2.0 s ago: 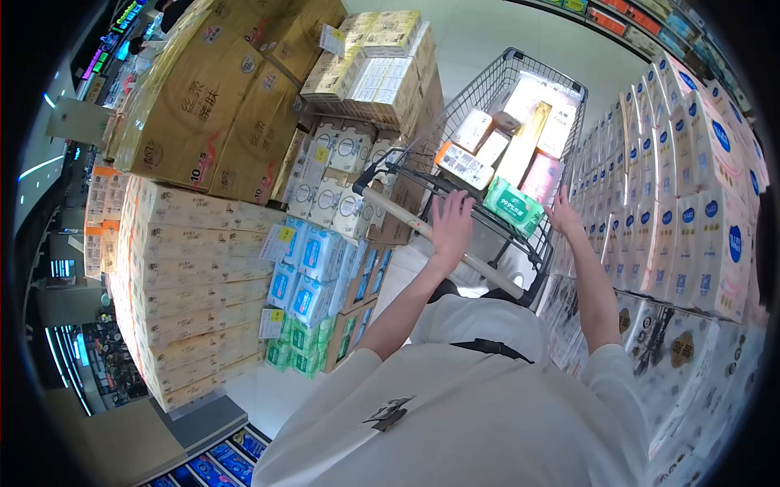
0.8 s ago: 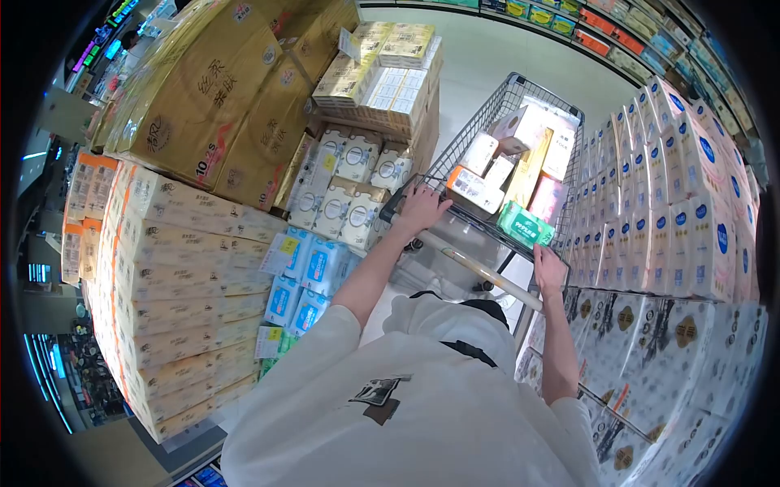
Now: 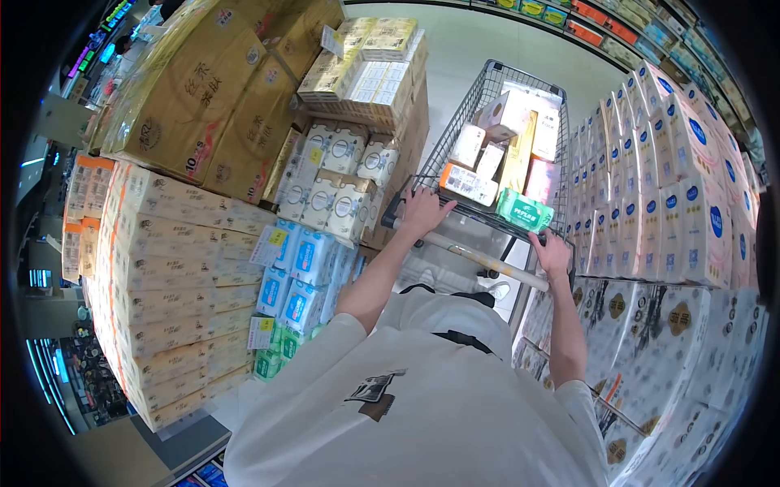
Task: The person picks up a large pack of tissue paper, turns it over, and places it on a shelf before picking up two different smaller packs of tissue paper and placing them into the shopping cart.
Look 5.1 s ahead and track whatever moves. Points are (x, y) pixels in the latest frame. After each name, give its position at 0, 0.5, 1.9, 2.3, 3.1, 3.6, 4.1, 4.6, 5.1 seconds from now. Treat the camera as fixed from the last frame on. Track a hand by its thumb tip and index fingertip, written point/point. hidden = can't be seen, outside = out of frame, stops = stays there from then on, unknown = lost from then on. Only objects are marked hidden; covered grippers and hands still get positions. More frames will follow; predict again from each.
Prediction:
wire shopping cart: (495, 174) (488, 176) (474, 173) (454, 182) (431, 185) (433, 187) (456, 171) (492, 118) (510, 91)
large gold tissue pack: (518, 155) (518, 155) (518, 155) (518, 155) (518, 155) (518, 155) (518, 155) (500, 164) (502, 157)
left hand: (453, 203)/(433, 200) (440, 211)/(427, 207) (442, 203)/(428, 202) (442, 213)/(431, 213) (427, 226)/(419, 219) (422, 234)/(419, 229) (429, 236)/(426, 220) (488, 200)/(482, 193) (493, 215)/(489, 204)
right hand: (530, 236)/(544, 235) (524, 242)/(538, 243) (527, 231)/(536, 230) (527, 236)/(536, 234) (517, 246)/(526, 244) (513, 252)/(522, 250) (530, 234)/(531, 243) (491, 184)/(515, 177) (484, 170)/(517, 160)

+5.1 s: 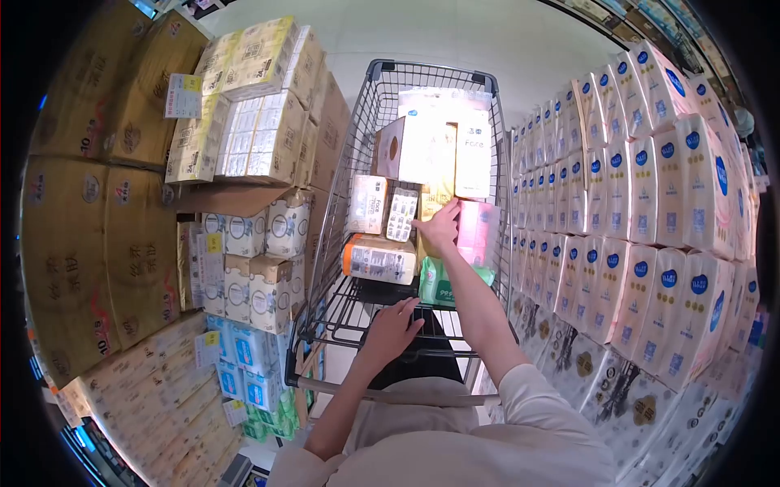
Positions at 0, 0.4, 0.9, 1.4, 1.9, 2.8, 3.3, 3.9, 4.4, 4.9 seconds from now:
wire shopping cart: (417, 217) (418, 209) (415, 217) (409, 104) stops
large gold tissue pack: (438, 195) (440, 187) (449, 184) (534, 246) (548, 345) (435, 326) (450, 339) (463, 360) (448, 420) (297, 423)
left hand: (422, 323)/(418, 303) (395, 332)/(394, 318) (418, 316)/(417, 301) (409, 272)/(414, 258) (357, 319)/(403, 263) (353, 342)/(366, 314) (371, 351)/(383, 316) (376, 381)/(373, 342) (266, 401)/(299, 349) (177, 372)/(181, 325)
right hand: (414, 222)/(459, 198) (423, 214)/(459, 191) (443, 198)/(480, 177) (577, 263)/(592, 208) (635, 393)/(644, 277) (535, 283)/(513, 244) (552, 298)/(531, 260) (581, 331)/(553, 282) (579, 381)/(552, 290) (452, 412)/(424, 303)

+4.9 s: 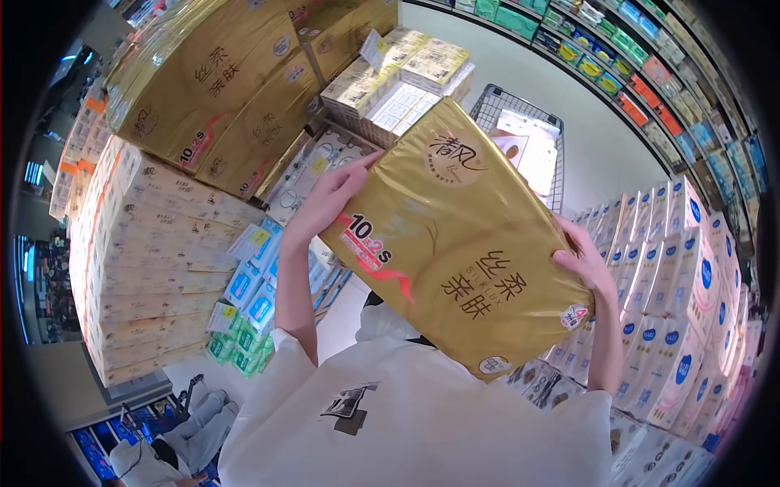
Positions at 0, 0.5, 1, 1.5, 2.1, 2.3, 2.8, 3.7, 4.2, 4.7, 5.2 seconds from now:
large gold tissue pack: (458, 241) (399, 219) (389, 221) (364, 241) (340, 197) (345, 186) (417, 145) (348, 134) outside outside outside
left hand: (369, 174)/(380, 158) (317, 205)/(316, 174) (285, 224)/(324, 214) (323, 234)/(356, 224) (328, 192)/(353, 180) (334, 182)/(357, 171) unknown
right hand: (553, 256)/(541, 215) (489, 217)/(482, 173) (458, 236)/(462, 170) (412, 301)/(360, 306) (418, 244)/(386, 235) (412, 215)/(459, 178) (495, 255)/(486, 225) (467, 100)/(400, 75) outside outside outside

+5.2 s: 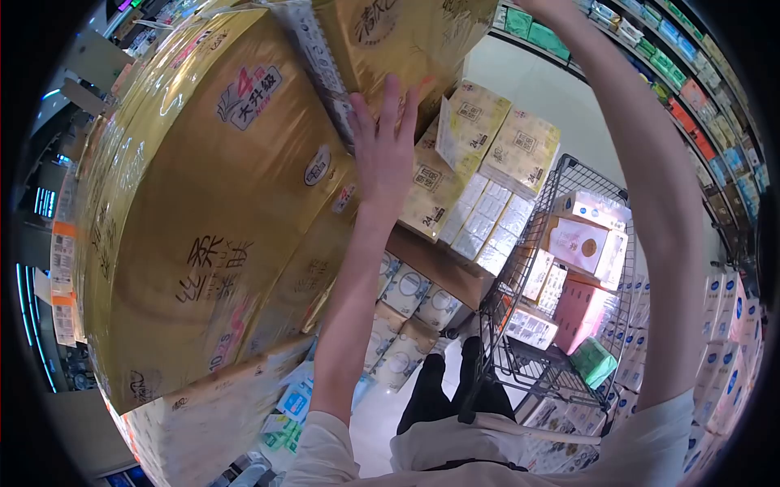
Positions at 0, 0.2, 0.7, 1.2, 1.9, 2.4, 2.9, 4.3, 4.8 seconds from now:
wire shopping cart: (561, 298) (561, 298) (561, 298) (561, 298) (564, 295) (567, 292) (595, 271) (620, 201) (607, 190)
large gold tissue pack: (396, 51) (381, 53) (375, 56) (409, 52) stops
small pale yellow tissue pack: (552, 289) (552, 289) (552, 289) (552, 289) (552, 289) (552, 289) (552, 289) (552, 289) (584, 192)
left hand: (386, 133)/(407, 91) (389, 140)/(408, 98) (382, 144)/(385, 95) (436, 206)/(444, 173) (504, 401)/(510, 388) (493, 382)/(516, 373) (540, 354)/(552, 349) (598, 241)/(591, 230) (612, 221)/(605, 217)
right hand: outside (443, 3)/outside (418, 16)/(442, 7) (519, 184)/(517, 159) (611, 400)/(623, 397) (612, 392)/(620, 393) (642, 360)/(645, 364) (658, 264)/(659, 263) (592, 198)/(599, 189)

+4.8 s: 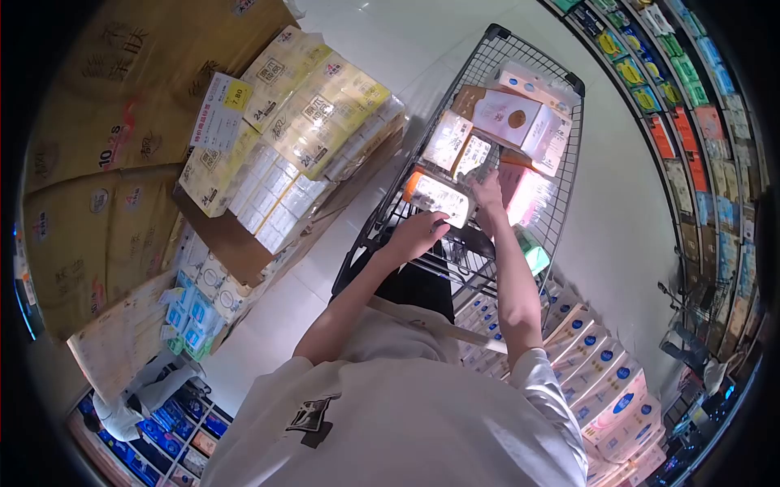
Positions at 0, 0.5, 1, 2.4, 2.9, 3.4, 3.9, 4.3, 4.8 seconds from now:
wire shopping cart: (487, 177) (478, 170) (486, 172) (486, 172) (486, 172) (484, 173) (500, 145) (511, 102) (501, 64)
small pale yellow tissue pack: (475, 162) (478, 155) (495, 190) (262, 203) stops
left hand: (447, 229)/(445, 218) (435, 221)/(435, 211) (443, 196)/(426, 166) (268, 253)/(245, 250) (278, 272)/(253, 265) (404, 227)/(399, 210) (421, 190)/(417, 185) (464, 151)/(444, 150) (498, 127)/(472, 107)
right hand: (469, 177)/(491, 167) (462, 166)/(490, 160) (539, 234)/(536, 212) (298, 257)/(300, 208) (385, 233)/(381, 214) (572, 250)/(578, 250) (570, 226)/(573, 229) (590, 171)/(589, 177) (582, 118)/(592, 123)

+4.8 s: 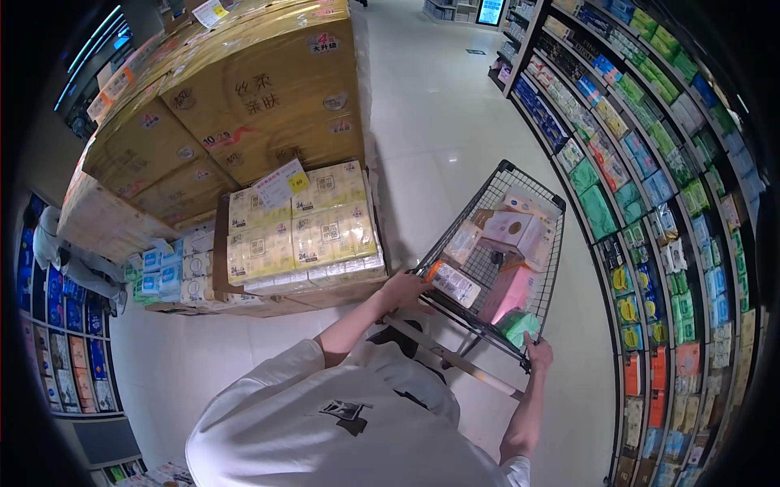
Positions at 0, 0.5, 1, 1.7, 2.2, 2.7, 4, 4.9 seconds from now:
wire shopping cart: (489, 268) (491, 245) (496, 222) (491, 195) (487, 183) (471, 171) (454, 152) (445, 124)
small green tissue pack: (519, 328) (519, 328) (537, 248) (521, 192) (476, 183) (468, 169) stops
left hand: (435, 311)/(430, 289) (436, 278)/(437, 270) (449, 254)/(451, 248) (452, 233)/(453, 225) (453, 221)/(455, 214) (445, 212)/(448, 206) (420, 167)/(412, 156) (419, 129)/(413, 117)
right hand: (525, 334)/(537, 341) (533, 303)/(545, 293) (531, 257)/(551, 257) (527, 194)/(530, 201) (475, 186)/(478, 191) (490, 166)/(488, 165) (506, 156)/(514, 152) (491, 130)/(495, 114)

